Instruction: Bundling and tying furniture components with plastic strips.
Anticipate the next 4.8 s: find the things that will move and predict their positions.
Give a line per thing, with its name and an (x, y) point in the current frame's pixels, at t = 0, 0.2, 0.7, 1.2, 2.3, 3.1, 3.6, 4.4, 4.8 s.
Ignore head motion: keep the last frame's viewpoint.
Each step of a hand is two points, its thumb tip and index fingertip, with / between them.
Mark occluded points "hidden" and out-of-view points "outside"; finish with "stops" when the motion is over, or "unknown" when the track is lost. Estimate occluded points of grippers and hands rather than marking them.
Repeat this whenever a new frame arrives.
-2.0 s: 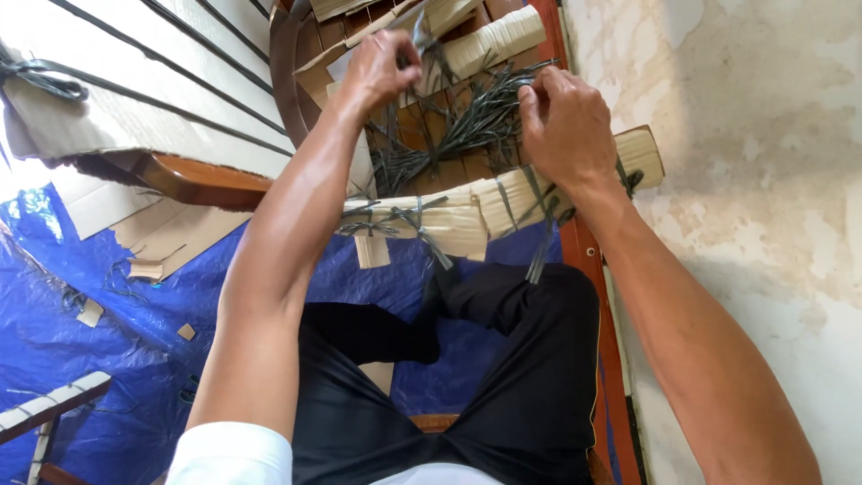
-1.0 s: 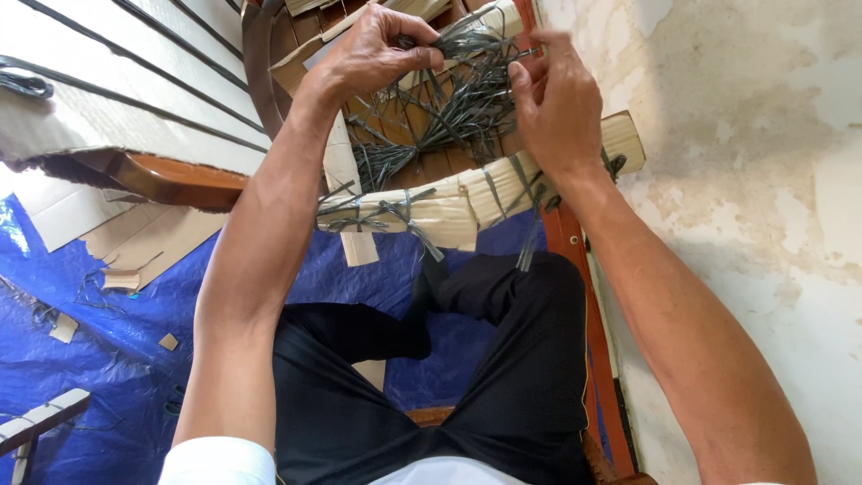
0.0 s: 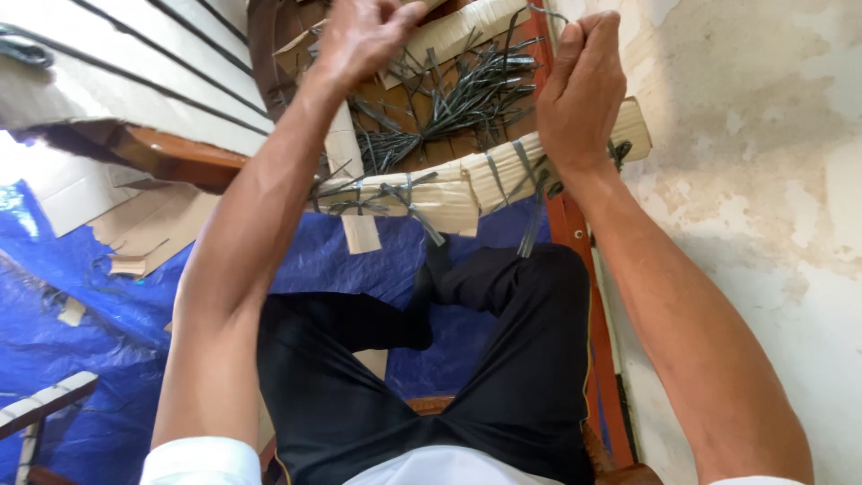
small tangled bunch of dark plastic strips: (401, 47) (380, 64) stops
dark plastic tying strip: (541, 12) (521, 25) (506, 204) (602, 288) (473, 198) (475, 190) (484, 207) (481, 224) (480, 230)
left hand: (422, 7)/(406, 37) (487, 13)/(507, 55) (516, 224)/(501, 252) (466, 235)/(456, 228) (457, 234)/(449, 162) (478, 157)/(482, 138) (485, 169)/(471, 95) (479, 259)/(480, 255) (484, 275)/(479, 273)
right hand: (574, 33)/(572, 48) (555, 42)/(559, 53) (561, 271)/(545, 238) (583, 305)/(566, 307) (456, 212)/(447, 216) (461, 220)/(457, 229) (478, 255)/(467, 262) (485, 238)/(476, 236) (495, 250)/(487, 261)

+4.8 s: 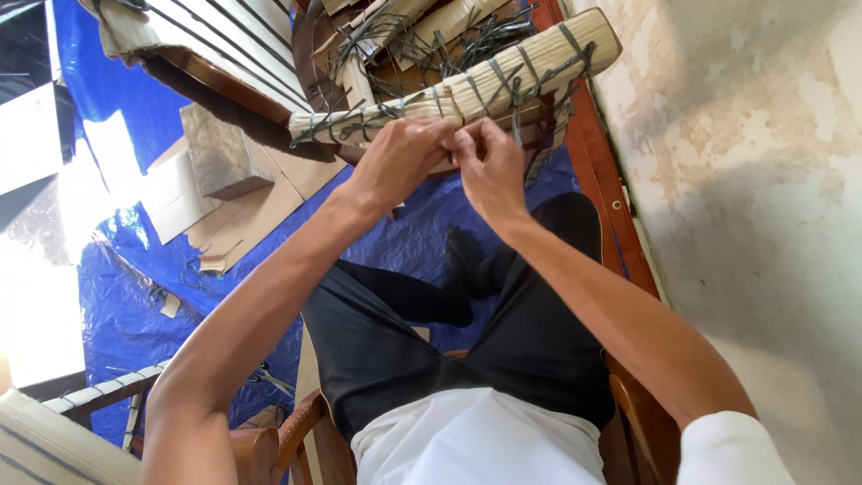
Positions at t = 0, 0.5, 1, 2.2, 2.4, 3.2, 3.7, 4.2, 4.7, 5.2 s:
left hand: (451, 150)/(446, 148) (433, 155)/(433, 145) (428, 153)/(432, 144) (442, 129)/(420, 107) (438, 128)/(445, 111) (430, 142)/(425, 135) (439, 171)/(434, 171) (456, 173)/(443, 167) (457, 137)/(444, 146) (442, 99)/(434, 100)
right hand: (459, 131)/(455, 145) (451, 108)/(458, 109) (440, 109)/(443, 111) (457, 119)/(443, 104) (450, 127)/(448, 118) (454, 90)/(457, 92) (441, 74)/(447, 77) (453, 152)/(453, 150) (451, 150)/(453, 142) (452, 149)/(454, 141)

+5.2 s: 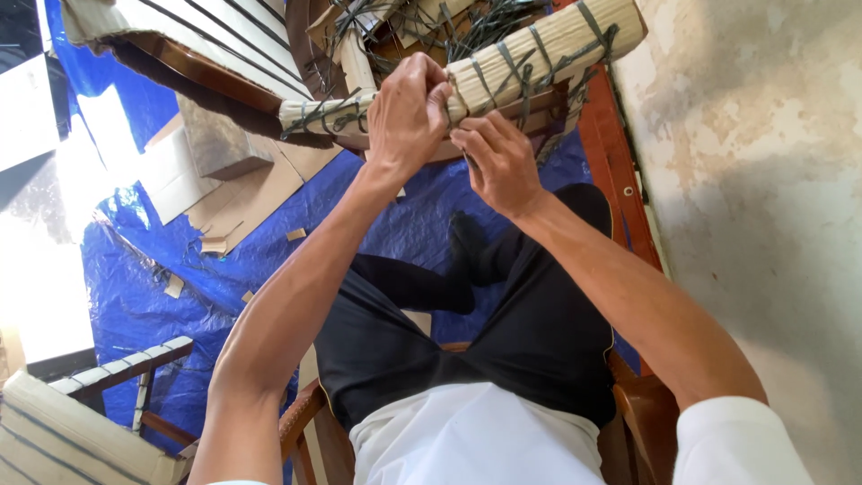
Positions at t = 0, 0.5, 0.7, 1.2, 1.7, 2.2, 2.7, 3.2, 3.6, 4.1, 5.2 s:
dark plastic tying strip: (455, 108) (444, 116) (444, 106) (453, 107) (455, 106) (453, 106) (450, 109) (453, 107) (451, 110) (446, 108) (432, 103)
left hand: (445, 88)/(436, 88) (432, 129)/(426, 122) (439, 127)/(433, 117) (441, 95)/(444, 92) (444, 120)/(442, 108) (443, 116)/(445, 102) (446, 119)/(442, 112) (444, 117)/(437, 111) (444, 135)/(437, 119) (434, 129)/(435, 127) (354, 134)/(350, 121)
right hand: (455, 143)/(457, 135) (456, 118)/(454, 117) (447, 109)/(448, 108) (452, 117)/(450, 117) (455, 111)/(457, 121) (451, 108)/(452, 120) (450, 113)/(454, 113) (451, 121)/(450, 120) (455, 126)/(451, 134) (456, 117)/(456, 110) (518, 1)/(513, 17)

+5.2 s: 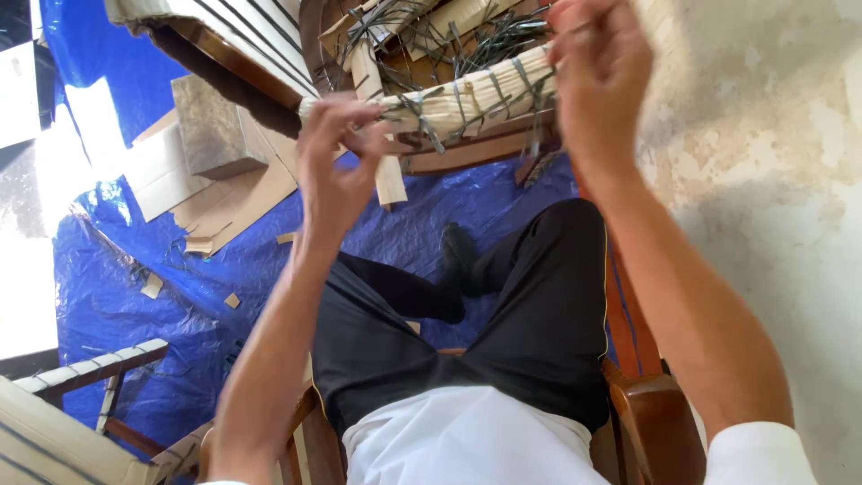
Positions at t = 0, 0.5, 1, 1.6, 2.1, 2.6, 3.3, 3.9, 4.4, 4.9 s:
folded cardboard strip with print inside: (370, 89) (370, 89) (370, 89) (400, 161) (405, 179) (411, 175) (424, 196) (427, 206) (428, 233) (440, 279)
thin dark plastic strip: hidden hidden hidden hidden (377, 157) (377, 157) (377, 157) (377, 157) (445, 189) (502, 331)
left hand: (384, 124)/(382, 111) (354, 274)/(349, 264) (377, 196)/(366, 197) (436, 224)/(435, 209) (432, 253)/(435, 230) (438, 249)/(444, 224) (449, 271)/(459, 244) (446, 281)/(458, 256) (446, 305)/(458, 280) (475, 373)/(480, 338)
right hand: (564, 14)/(556, 29) (496, 26)/(513, 33) (505, 33)/(512, 58) (508, 38)/(513, 55) (508, 36)/(514, 55) (505, 33)/(517, 53) (512, 36)/(520, 55) (459, 195)/(457, 167) (476, 193)/(476, 202) (530, 217)/(520, 226)

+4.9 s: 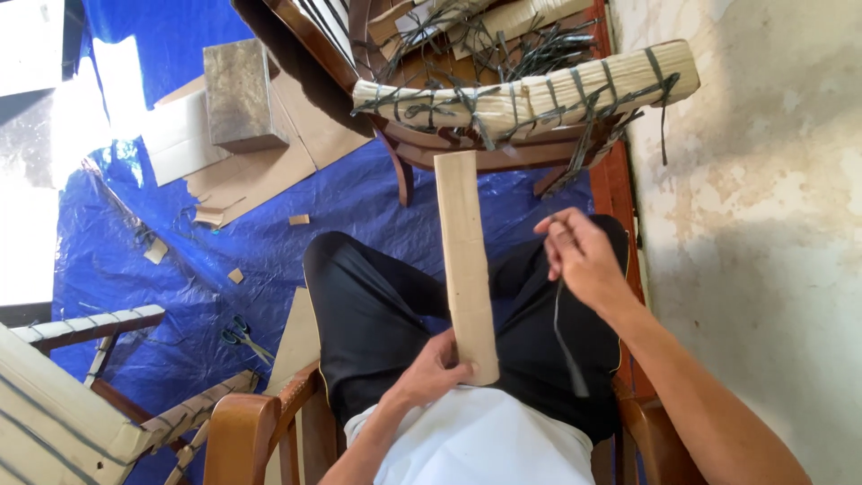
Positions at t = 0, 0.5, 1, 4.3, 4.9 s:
folded cardboard strip with print inside: (465, 267) (470, 250) (481, 269) (475, 33) (475, 33)
thin dark plastic strip: (559, 307) (514, 237) (508, 245) (562, 48) (500, 323)
left hand: (474, 369)/(482, 336) (507, 351)/(510, 329) (520, 361)/(520, 342) outside (509, 396)/(496, 355)
right hand: (554, 223)/(543, 230) (522, 242)/(509, 258) (502, 255)/(499, 267) (513, 219)/(501, 221) (473, 322)/(455, 323)

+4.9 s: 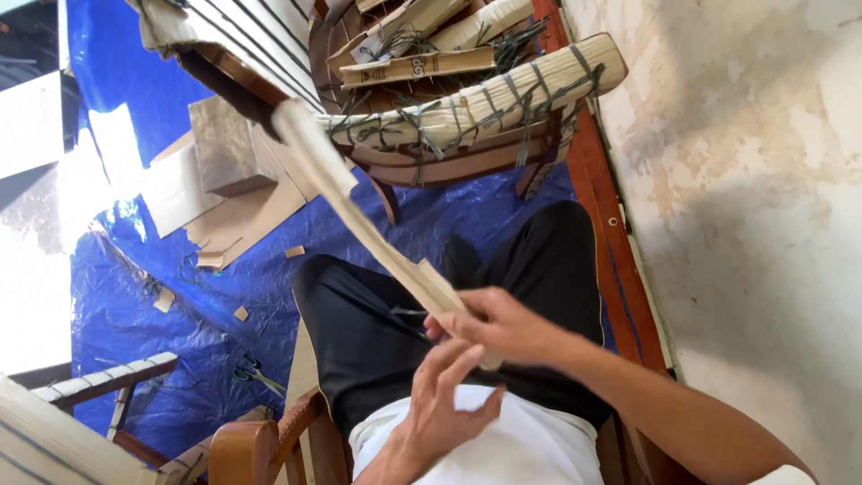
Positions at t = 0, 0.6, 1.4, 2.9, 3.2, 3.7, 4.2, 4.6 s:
thin dark plastic strip: (411, 313) (575, 270) (553, 227) hidden hidden hidden hidden hidden
long notched cardboard strip: (377, 240) (443, 217) (459, 164) (454, 169) (455, 168) (455, 169) (451, 167) (450, 164)
left hand: (490, 383)/(465, 346) (394, 214)/(390, 206) (393, 166)/(398, 169) (381, 161)/(387, 165) (377, 164)/(385, 172) (396, 176)/(384, 172) (473, 187)/(486, 156) (471, 170)/(478, 155)
right hand: (446, 321)/(434, 325) (524, 233)/(526, 228) (552, 139)/(557, 141) (512, 139)/(506, 150) (512, 135)/(505, 146) (515, 137)/(508, 148) (512, 143)/(503, 152) (527, 156)/(510, 158)

